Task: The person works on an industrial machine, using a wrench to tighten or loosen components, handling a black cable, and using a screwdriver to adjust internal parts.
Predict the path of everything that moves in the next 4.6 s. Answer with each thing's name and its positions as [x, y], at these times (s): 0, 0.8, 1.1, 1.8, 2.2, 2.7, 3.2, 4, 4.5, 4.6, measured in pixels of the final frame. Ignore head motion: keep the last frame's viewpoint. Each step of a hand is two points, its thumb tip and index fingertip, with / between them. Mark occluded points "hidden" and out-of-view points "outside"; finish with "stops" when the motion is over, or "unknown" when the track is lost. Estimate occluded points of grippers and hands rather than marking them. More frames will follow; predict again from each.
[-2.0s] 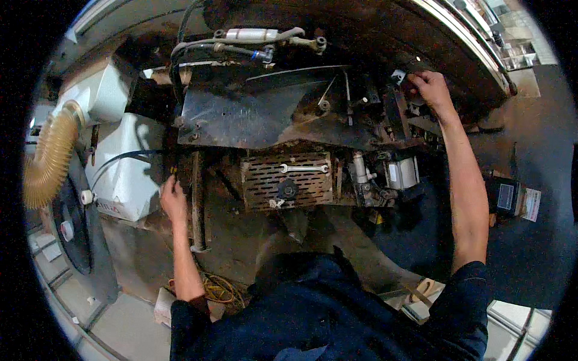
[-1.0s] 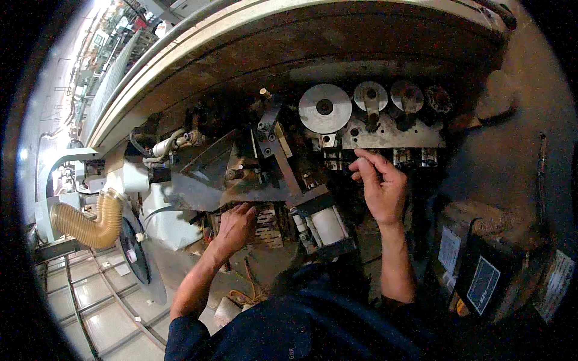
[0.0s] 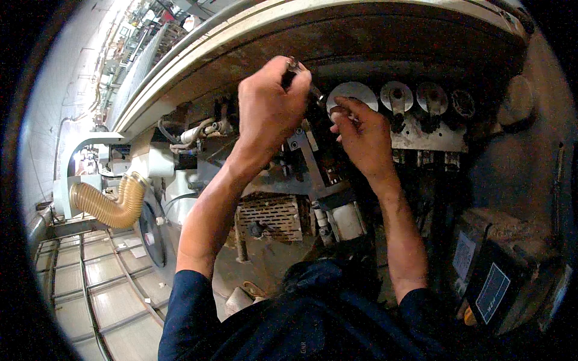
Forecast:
silver combination wrench: [304, 81] [315, 99] [316, 103] [317, 113] [318, 118] [315, 77] [307, 74] [306, 78] [308, 76] [312, 77]
left hand: [304, 69]/[297, 69] [295, 97]/[302, 94] [314, 84]/[311, 81] [317, 109]/[312, 106] [300, 143]/[305, 114] [309, 90]/[303, 82] [303, 88]/[299, 83] [303, 90]/[303, 86] [307, 89]/[305, 83] [308, 89]/[306, 84]
right hand: [337, 113]/[336, 101] [329, 108]/[324, 104] [334, 106]/[329, 105] [328, 105]/[331, 104] [323, 102]/[328, 112] [329, 100]/[331, 102] [327, 103]/[331, 96] [323, 103]/[332, 102] [326, 97]/[334, 97] [328, 99]/[334, 95]

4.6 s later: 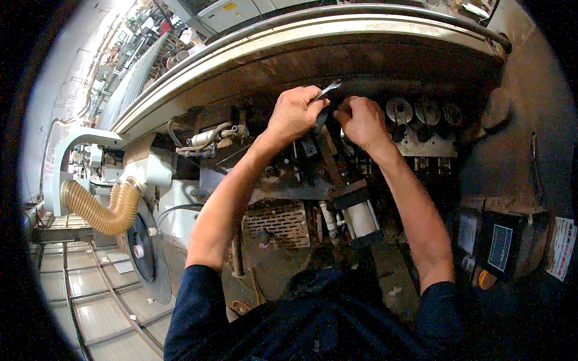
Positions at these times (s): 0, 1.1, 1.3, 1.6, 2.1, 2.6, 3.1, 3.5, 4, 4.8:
silver combination wrench: [322, 93] [298, 70] [306, 71] [300, 79] [292, 70] [262, 102] [353, 281] [401, 240] hidden hidden
yellow and black utility knife: hidden hidden hidden hidden hidden hidden hidden hidden [209, 231] [222, 214]
left hand: [324, 102]/[321, 98] [306, 76]/[306, 75] [311, 79]/[307, 76] [311, 85]/[306, 85] [301, 78]/[300, 74] [278, 123]/[276, 112] [339, 284]/[347, 278] [335, 274]/[339, 266] [268, 271]/[269, 269] [227, 228]/[222, 225]
right hand: [338, 113]/[343, 110] [308, 84]/[308, 75] [357, 88]/[356, 85] [399, 169]/[399, 164] [402, 203]/[402, 198] [397, 227]/[397, 221] [358, 282]/[359, 274] [409, 252]/[409, 250] [415, 225]/[411, 223] [395, 295]/[399, 288]

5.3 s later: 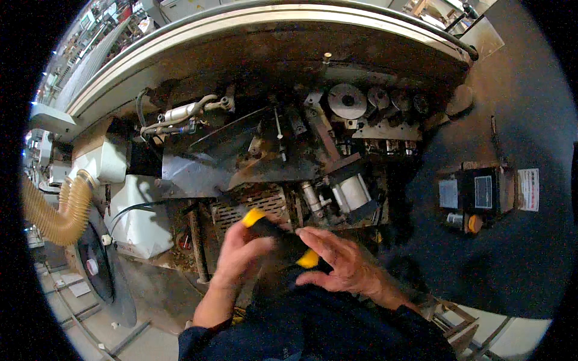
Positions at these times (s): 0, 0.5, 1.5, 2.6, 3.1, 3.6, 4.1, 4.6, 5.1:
yellow and black utility knife: [280, 239] [405, 98] [366, 67] [335, 68] [407, 99] [393, 122] [407, 124] [418, 100] [375, 60]
left hand: [265, 245]/[267, 220] [343, 126]/[339, 111] [308, 62]/[311, 58] [307, 58]/[311, 54] [332, 96]/[330, 83] [385, 129]/[370, 110] [387, 123]/[384, 117] [389, 107]/[395, 115] [306, 71]/[301, 53]
right hand: [305, 276]/[306, 232] [405, 109]/[415, 101] [371, 64]/[376, 61] [351, 63]/[361, 70] [427, 110]/[416, 109] [390, 151]/[384, 151] [400, 160]/[398, 157] [431, 105]/[421, 107] [392, 54]/[392, 58]

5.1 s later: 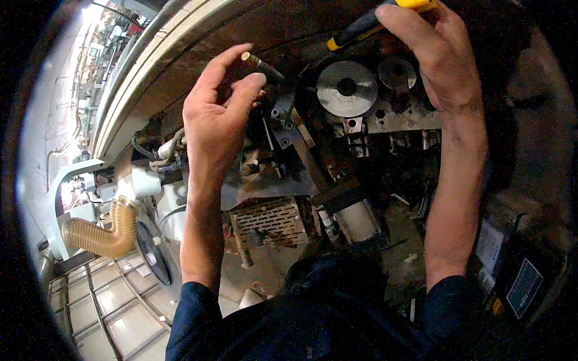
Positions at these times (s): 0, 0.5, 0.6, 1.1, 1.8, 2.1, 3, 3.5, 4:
yellow and black utility knife: [370, 22] [332, 36] [322, 44] [306, 42] [344, 47] [337, 49] [365, 70] [331, 148] [312, 142]
left hand: [257, 78]/[247, 53] [257, 64]/[262, 58] [257, 64]/[263, 59] [251, 62]/[256, 59] [257, 61]/[262, 57] [258, 67]/[260, 62] stops
right hand: [384, 7]/[393, 13] [349, 15]/[369, 26] [336, 30]/[365, 46] [300, 52]/[324, 39] [337, 40]/[351, 29] [334, 47]/[350, 30] [368, 73]/[386, 51] [346, 173]/[346, 147] [333, 170]/[331, 138]

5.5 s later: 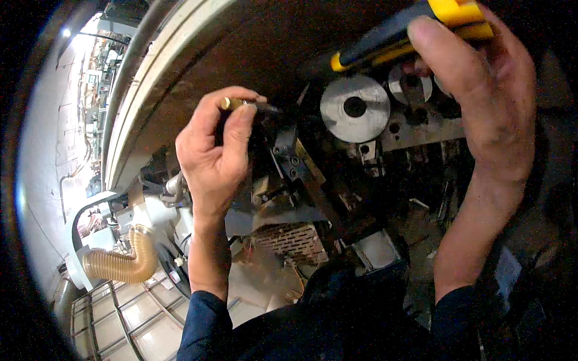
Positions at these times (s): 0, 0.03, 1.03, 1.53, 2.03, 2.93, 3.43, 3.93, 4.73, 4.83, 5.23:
yellow and black utility knife: [397, 38] [393, 40] [316, 74] [313, 82] [343, 51] [319, 75] [308, 86] [321, 80] [347, 68] [365, 74] [352, 189]
brass-tipped metal rod: [250, 106] [251, 106] [252, 105] [252, 107] [253, 102] [257, 103] [264, 109] [263, 107] [257, 103] [260, 102] [266, 106]
left hand: [246, 105]/[250, 96] [246, 104]/[250, 96] [244, 99]/[249, 92] [244, 99]/[251, 92] [248, 98]/[252, 91] [250, 94]/[256, 87] [249, 95]/[255, 90] [250, 92]/[254, 86] [246, 92]/[247, 85] [243, 95]/[245, 89] [247, 90]/[252, 81]
right hand: [425, 37]/[415, 15] [416, 36]/[409, 14] [317, 41]/[355, 47] [322, 51]/[351, 37] [378, 34]/[415, 24] [315, 45]/[351, 40] [326, 35]/[368, 37] outside/[371, 11] [389, 11]/[405, 17] [441, 68]/[441, 49] [361, 205]/[371, 189]

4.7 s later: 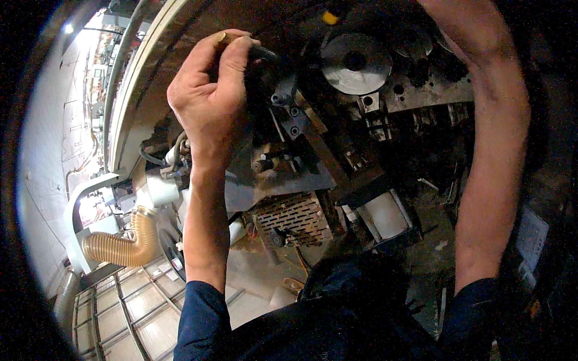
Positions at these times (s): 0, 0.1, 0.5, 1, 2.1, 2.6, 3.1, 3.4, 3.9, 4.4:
yellow and black utility knife: [336, 11] [355, 15] [357, 131] [352, 125] [338, 121] [418, 279] [419, 204] [432, 210] stops
brass-tipped metal rod: [251, 47] [254, 47] [264, 50] [254, 49] [252, 59] [246, 53] stops
left hand: [242, 41]/[243, 37] [239, 45]/[241, 41] [243, 41]/[249, 34] [248, 48]/[247, 41] [247, 60]/[247, 50] [238, 70]/[222, 39] [314, 293]/[319, 289] [341, 283]/[346, 273] [446, 314]/[451, 301] [431, 330]/[435, 318]
right hand: outside outside [363, 157]/[372, 125] [354, 158]/[364, 123] [348, 180]/[342, 135] [388, 297]/[409, 321] [406, 221]/[414, 208] [422, 200]/[431, 185] unknown

